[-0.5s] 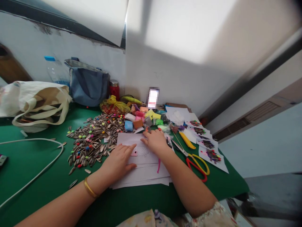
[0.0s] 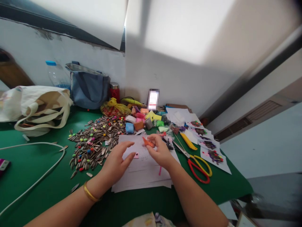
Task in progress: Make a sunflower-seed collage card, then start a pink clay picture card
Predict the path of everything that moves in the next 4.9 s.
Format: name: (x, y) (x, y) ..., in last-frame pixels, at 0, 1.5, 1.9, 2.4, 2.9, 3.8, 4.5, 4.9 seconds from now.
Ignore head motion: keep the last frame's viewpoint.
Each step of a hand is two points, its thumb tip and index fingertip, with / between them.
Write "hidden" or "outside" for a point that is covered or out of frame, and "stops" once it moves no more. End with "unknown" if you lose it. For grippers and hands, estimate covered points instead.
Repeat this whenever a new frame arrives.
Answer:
orange clay piece: (148, 143) (142, 150) (140, 150) (139, 151) (138, 150) (137, 152) (131, 146) (129, 147)
clear plastic clay wrapper: (147, 142) (138, 150) (136, 152) (136, 152) (135, 151) (136, 151) (151, 139) (152, 131)
left hand: (134, 153)/(134, 145) (136, 152)/(137, 148) (136, 153)/(136, 153) (136, 154)/(138, 154) (135, 152)/(134, 154) (136, 153)/(138, 151) (133, 147)/(130, 148) (131, 147)/(132, 144)
right hand: (148, 146)/(148, 138) (141, 160)/(141, 144) (143, 152)/(141, 147) (143, 151)/(141, 150) (144, 149)/(142, 151) (143, 152)/(139, 148) (157, 139)/(153, 134) (156, 141)/(155, 130)

